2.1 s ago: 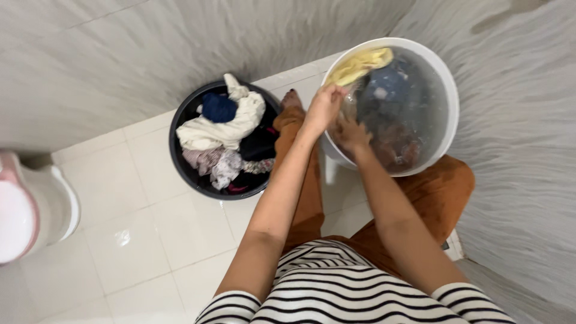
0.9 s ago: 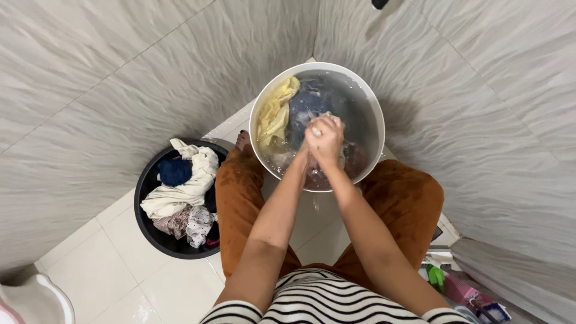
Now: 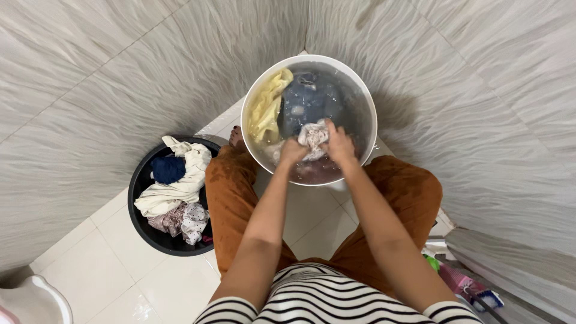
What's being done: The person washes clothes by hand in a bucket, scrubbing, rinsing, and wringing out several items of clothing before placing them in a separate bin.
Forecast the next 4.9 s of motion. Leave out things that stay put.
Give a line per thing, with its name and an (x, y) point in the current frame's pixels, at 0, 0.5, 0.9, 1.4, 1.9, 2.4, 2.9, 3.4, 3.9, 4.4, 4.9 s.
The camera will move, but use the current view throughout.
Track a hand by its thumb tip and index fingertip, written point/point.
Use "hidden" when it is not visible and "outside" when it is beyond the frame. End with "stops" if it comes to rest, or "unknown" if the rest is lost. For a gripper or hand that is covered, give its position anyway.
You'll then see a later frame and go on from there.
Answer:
cream patterned garment: (313, 140) (308, 158) (306, 143) (322, 123) (321, 130) (327, 138) (311, 135) (304, 118) (315, 128) (321, 137) (320, 124)
left hand: (306, 146)/(302, 143) (312, 138)/(310, 139) (314, 156)/(299, 136) (285, 136)/(290, 134) (334, 136)/(326, 131) (340, 161)/(344, 143) (286, 131)/(293, 132) (258, 113)/(249, 104) (304, 158)/(275, 142) (319, 105)/(312, 101) (302, 136)/(285, 101)
right hand: (322, 143)/(328, 121) (321, 162)/(331, 134) (320, 127)/(318, 124) (359, 98)/(365, 88) (320, 137)/(313, 135) (324, 131)/(320, 129) (335, 118)/(332, 119) (392, 85)/(400, 83) (307, 161)/(317, 128) (315, 159)/(328, 116) (334, 114)/(331, 113)

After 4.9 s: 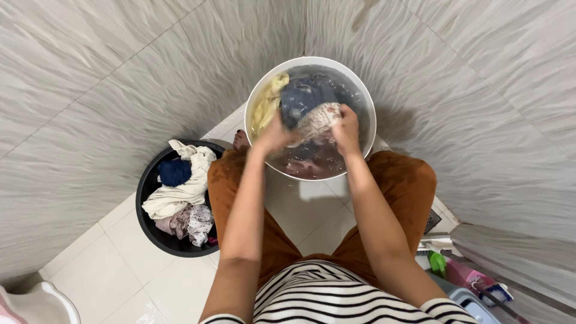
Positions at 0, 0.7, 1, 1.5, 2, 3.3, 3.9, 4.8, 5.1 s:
cream patterned garment: (319, 121) (321, 126) (317, 127) (323, 122) (312, 137) (209, 222) stops
small rust-brown garment: (347, 146) (347, 146) (347, 146) (347, 146) (347, 146) (347, 146) (316, 153) (313, 118) (331, 140)
left hand: (301, 133)/(283, 100) (326, 125)/(323, 116) (299, 125)/(306, 117) (324, 110)/(328, 117) (319, 126)/(318, 122) (236, 147)/(231, 140) (300, 132)/(305, 133) (326, 124)/(331, 126) (315, 135)/(313, 138)
right hand: (331, 111)/(329, 111) (340, 118)/(313, 123) (341, 111)/(334, 111) (297, 157)/(302, 157) (294, 160)/(296, 158) (263, 120)/(259, 115) (299, 148)/(300, 147) (323, 107)/(326, 116) (350, 111)/(349, 121)

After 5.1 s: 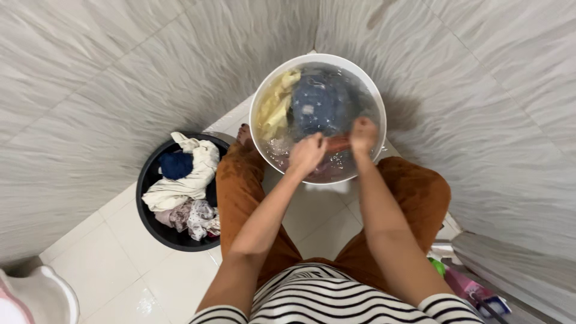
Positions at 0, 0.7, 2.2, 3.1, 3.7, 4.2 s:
small rust-brown garment: (337, 142) (317, 153) hidden (195, 179) (206, 218) (206, 218)
pink garment: (289, 161) (289, 161) (289, 161) (289, 161) (298, 160) (304, 160)
left hand: (322, 137)/(319, 139) (324, 174)/(314, 136) (332, 129)/(334, 130) (194, 167)/(177, 170) (235, 138)/(236, 129) (305, 144)/(303, 139)
right hand: (358, 113)/(357, 123) (322, 145)/(324, 147) (296, 170)/(294, 159) (205, 166)/(197, 165) (250, 121)/(250, 119) (305, 160)/(309, 154)

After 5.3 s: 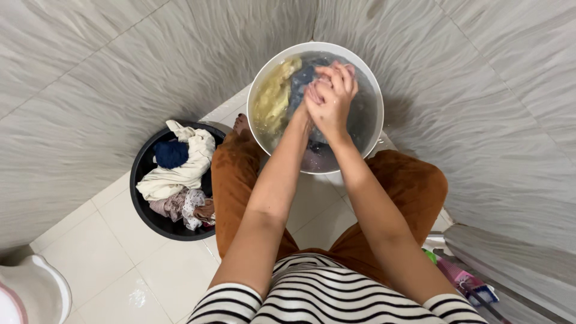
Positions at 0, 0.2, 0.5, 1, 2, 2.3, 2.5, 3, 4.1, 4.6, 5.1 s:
pink garment: (324, 86) (326, 127) (333, 129) (317, 117) (327, 119) (326, 114) (327, 117) (345, 123) hidden (259, 101) (180, 184)
left hand: (325, 80)/(337, 78) (335, 94)/(338, 102) (324, 119)/(323, 126) (312, 149)/(306, 119) (318, 142)/(306, 102) (306, 122)/(317, 112) (293, 114)/(311, 111) (344, 134)/(342, 123) (349, 125)/(350, 124) (251, 89)/(216, 73) (189, 168)/(167, 162)
right hand: (309, 92)/(316, 89) (329, 84)/(332, 88) (357, 101)/(362, 107) (323, 149)/(323, 116) (340, 117)/(335, 106) (343, 102)/(334, 95) (338, 122)/(336, 106) (361, 110)/(340, 109) (301, 148)/(300, 143) (287, 114)/(279, 110) (202, 168)/(195, 168)

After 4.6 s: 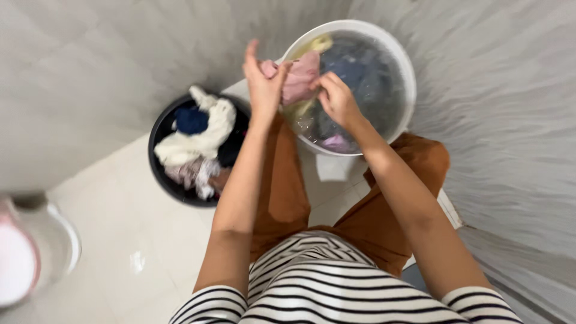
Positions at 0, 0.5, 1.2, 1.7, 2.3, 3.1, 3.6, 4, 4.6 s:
pink garment: (297, 77) (207, 151) (216, 163) stops
lilac printed garment: (337, 142) (337, 142) (339, 142) (364, 106) (355, 97) (352, 116) (356, 136) (352, 125) (340, 139)
left hand: (288, 64)/(256, 42) (214, 138)/(193, 129) (334, 115)/(337, 112) (334, 91)/(359, 103) (357, 92)/(364, 97) (322, 133)/(328, 126) (357, 127)/(346, 129) (333, 123)/(333, 118) (324, 124)/(326, 119)
right hand: (321, 95)/(313, 90) (226, 140)/(220, 138) (340, 134)/(339, 133) (394, 87)/(386, 84) (361, 82)/(365, 86) (353, 140)/(342, 119) (339, 148)/(345, 124) (383, 125)/(377, 117) (355, 137)/(349, 130)

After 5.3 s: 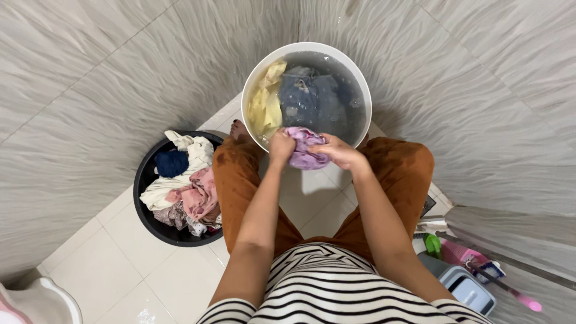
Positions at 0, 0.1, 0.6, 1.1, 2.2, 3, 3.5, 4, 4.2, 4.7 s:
lilac printed garment: (307, 148) (310, 146) (316, 137) (323, 142) (321, 123) (320, 137) (315, 138) (305, 141) (309, 144) (312, 147)
left hand: (291, 137)/(291, 133) (300, 137)/(304, 133) (301, 134)/(299, 125) (317, 139)/(327, 137) (300, 120)/(302, 114) (306, 142)/(302, 135) (303, 131)/(307, 130) (287, 135)/(285, 128) (297, 141)/(300, 135) (302, 141)/(318, 136)
right hand: (316, 148)/(313, 142) (318, 143)/(319, 139) (321, 139)/(315, 124) (333, 129)/(332, 123) (349, 106)/(356, 92) (324, 125)/(327, 116) (317, 134)/(321, 122) (308, 135)/(308, 123) (316, 138)/(318, 126) (327, 135)/(320, 126)

